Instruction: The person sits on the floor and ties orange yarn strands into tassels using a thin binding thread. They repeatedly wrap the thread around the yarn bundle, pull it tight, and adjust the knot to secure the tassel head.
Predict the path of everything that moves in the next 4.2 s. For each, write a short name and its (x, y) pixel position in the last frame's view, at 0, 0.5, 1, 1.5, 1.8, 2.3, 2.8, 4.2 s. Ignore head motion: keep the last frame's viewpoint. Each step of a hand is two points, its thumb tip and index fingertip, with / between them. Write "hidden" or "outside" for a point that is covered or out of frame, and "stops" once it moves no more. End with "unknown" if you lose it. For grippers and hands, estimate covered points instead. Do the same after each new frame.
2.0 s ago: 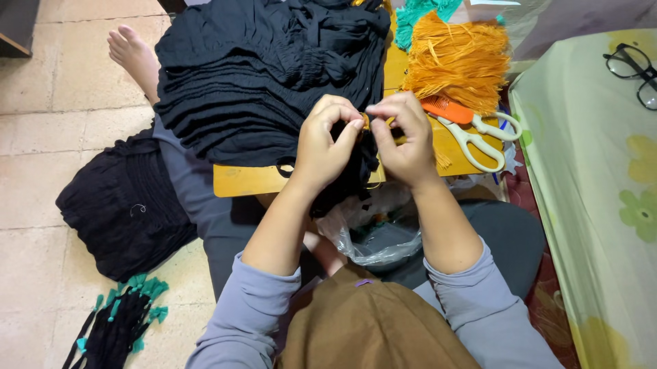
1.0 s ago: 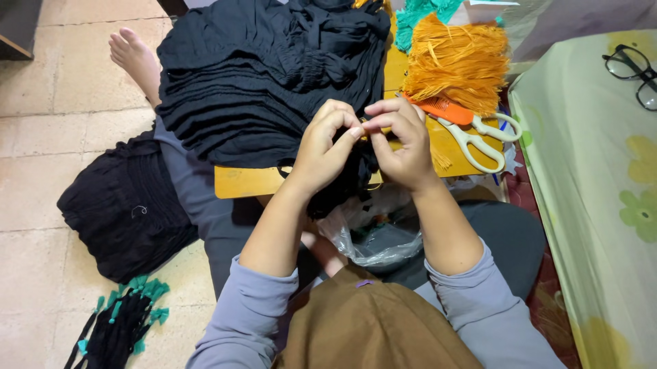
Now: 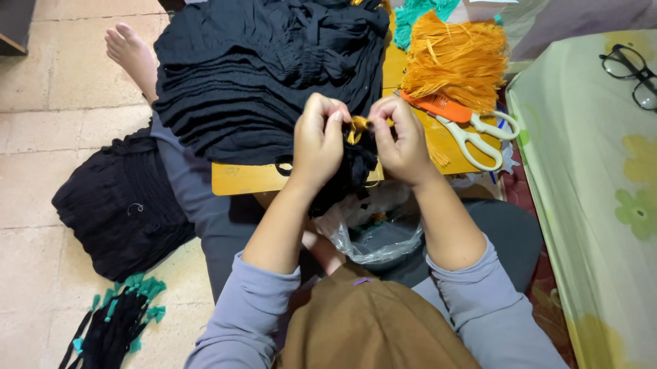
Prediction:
orange yarn tassel: (359, 125) (364, 96) (364, 107) (387, 91) (394, 90) (387, 102) (385, 110) (377, 117)
black fabric drawstring: (366, 138) (367, 127) (367, 115) (367, 103) (361, 110) (372, 107) (366, 121) hidden
left hand: (341, 109)/(344, 120) (352, 108)/(359, 103) (348, 100)/(362, 111) (372, 113)/(364, 100) (368, 111)/(364, 108) (364, 100)/(367, 108) (370, 129)/(369, 115) (363, 121)/(365, 116)
right hand: (378, 115)/(377, 123) (397, 64)/(397, 71) (357, 114)/(359, 91) (407, 70)/(395, 76) (406, 73)/(400, 77) (365, 115)/(365, 74) (397, 112)/(375, 106) (379, 122)/(379, 119)

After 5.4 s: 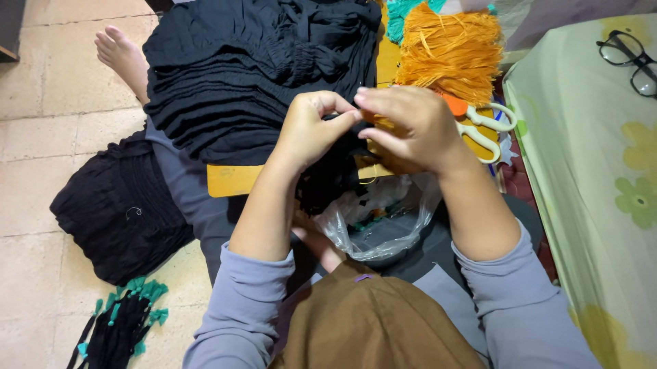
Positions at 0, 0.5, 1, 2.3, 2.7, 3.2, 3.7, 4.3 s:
orange yarn tassel: (368, 116) (376, 102) (352, 116) (340, 135) (342, 135) (331, 145) (330, 136) (334, 137)
orange plastic comb: (454, 104) (454, 104) (454, 104) (352, 125) (352, 169) (340, 134) (342, 135) (435, 101)
black fabric drawstring: hidden (372, 119) hidden (341, 103) (334, 90) (329, 100) (327, 93) (333, 95)
left hand: (353, 115)/(355, 112) (351, 108)/(344, 82) (341, 94)/(359, 88) (341, 103)/(361, 108) (339, 98)/(359, 100) (327, 99)/(346, 106) (326, 97)/(344, 101) (329, 98)/(348, 105)
right hand: (361, 130)/(358, 105) (381, 107)/(370, 99) (370, 123)/(367, 117) (378, 115)/(365, 115) (382, 148)/(370, 147) (359, 131)/(354, 132) (363, 142)/(352, 140) (441, 110)/(438, 99)

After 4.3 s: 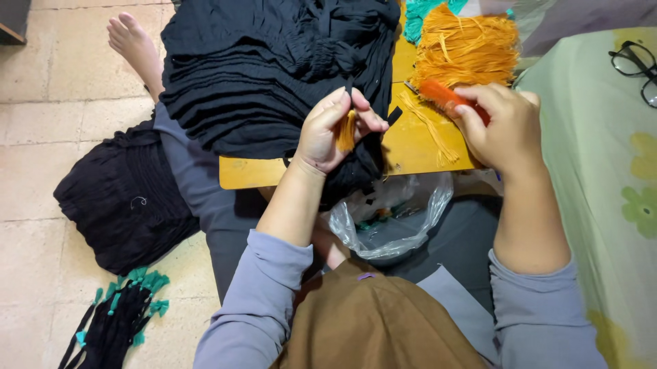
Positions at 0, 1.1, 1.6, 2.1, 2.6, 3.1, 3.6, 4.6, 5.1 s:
orange yarn tassel: (347, 131) hidden hidden (375, 119) (356, 101) (335, 82) (358, 98) (348, 97) (369, 100)
orange plastic comb: (450, 99) hidden hidden (474, 105) stops
black fabric drawstring: (349, 89) (376, 106) (380, 109) (384, 113) (385, 126) (379, 118) (373, 110) (357, 111) (379, 119)
left hand: (344, 92)/(362, 100) (366, 115)/(382, 131) (368, 121)/(380, 136) (370, 121)/(374, 133) (375, 115)/(380, 126) (326, 87)/(336, 87) (357, 102)/(365, 106) (345, 101)/(351, 105) (359, 102)/(365, 106)
right hand: (455, 109)/(452, 98) (386, 82)/(381, 87) (384, 120)/(373, 107) (394, 119)/(391, 108) (388, 112)/(390, 106) (412, 99)/(410, 91) (382, 100)/(394, 99) (392, 92)/(401, 95) (393, 81)/(390, 67)

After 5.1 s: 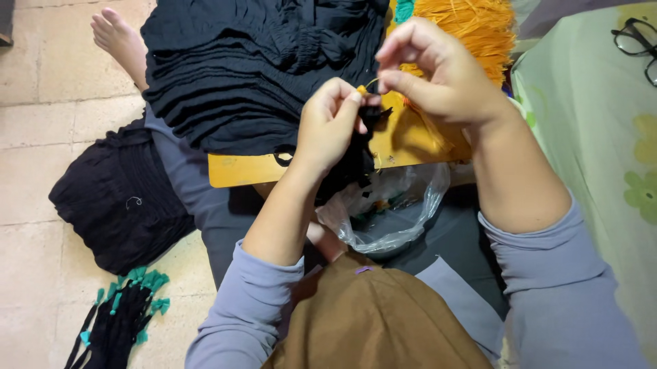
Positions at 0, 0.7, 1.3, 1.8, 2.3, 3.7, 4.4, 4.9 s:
orange yarn tassel: (361, 91) (381, 106) (357, 92) (359, 93) (369, 107) (362, 96) (362, 92) (365, 97)
thin orange binding thread: (373, 82) (380, 97) (358, 103) (362, 102) (380, 104) (362, 104) (365, 104) (366, 112)
left hand: (351, 94)/(358, 98) (375, 110)/(373, 114) (351, 98)/(358, 103) (348, 94)/(357, 100) (362, 108)/(366, 116) (356, 102)/(365, 105) (353, 97)/(361, 102) (355, 104)/(366, 105)
right hand: (384, 72)/(380, 57) (369, 94)/(366, 70) (362, 98)/(374, 95) (373, 108)/(367, 105) (387, 90)/(390, 87) (360, 109)/(374, 103) (380, 111)/(373, 114) (371, 98)/(363, 89)

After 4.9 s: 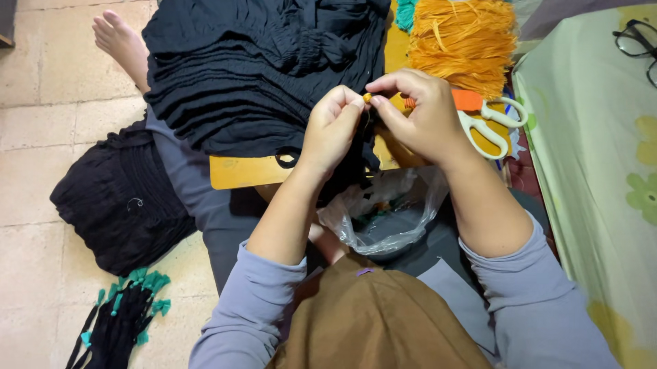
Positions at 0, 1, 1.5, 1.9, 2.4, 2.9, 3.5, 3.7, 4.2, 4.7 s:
orange yarn tassel: (366, 98) (368, 103) (367, 105) (366, 101) (365, 100) (368, 105) (367, 94) (361, 90) (367, 97) (352, 96)
black fabric drawstring: (373, 113) (379, 99) (386, 106) hidden hidden hidden (383, 99) (374, 95) (373, 99) (371, 104)
thin orange binding thread: (368, 114) (371, 120) (371, 120) (370, 121) (367, 112) (371, 100) (376, 85) hidden hidden hidden
left hand: (357, 105)/(368, 106) (359, 107)/(368, 112) (361, 106)/(367, 114) (358, 108)/(365, 112) (357, 108)/(364, 113) (364, 107)/(368, 111) (366, 98)/(371, 105) (355, 95)/(361, 100) (359, 99)/(366, 104) (350, 95)/(347, 77)
right hand: (373, 99)/(364, 90) (372, 101)/(367, 92) (368, 104)/(366, 100) (371, 97)/(364, 98) (359, 116)/(371, 109) (389, 107)/(381, 107) (381, 104)/(373, 101) (374, 89)/(384, 82) (372, 93)/(367, 97) (366, 87)/(368, 91)

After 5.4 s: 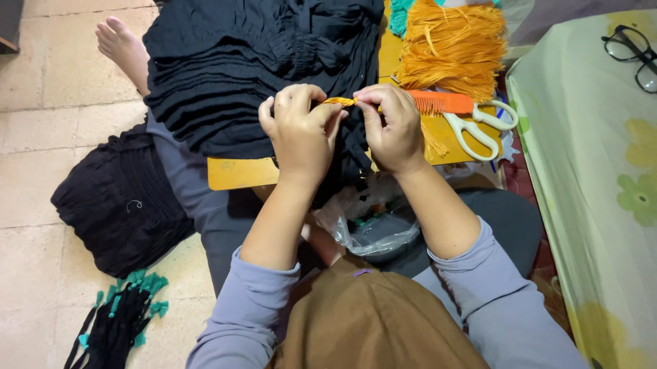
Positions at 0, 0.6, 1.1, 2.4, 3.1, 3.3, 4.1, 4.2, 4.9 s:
orange yarn tassel: (340, 101) (364, 96) hidden (353, 119) stops
left hand: (344, 105)/(337, 109) (360, 92)/(360, 99) (356, 95)/(358, 110) (351, 107)/(353, 109) (352, 108)/(349, 113) (349, 108)/(352, 113) (351, 109)/(351, 116) (351, 109)/(352, 116) (356, 111)/(356, 116)

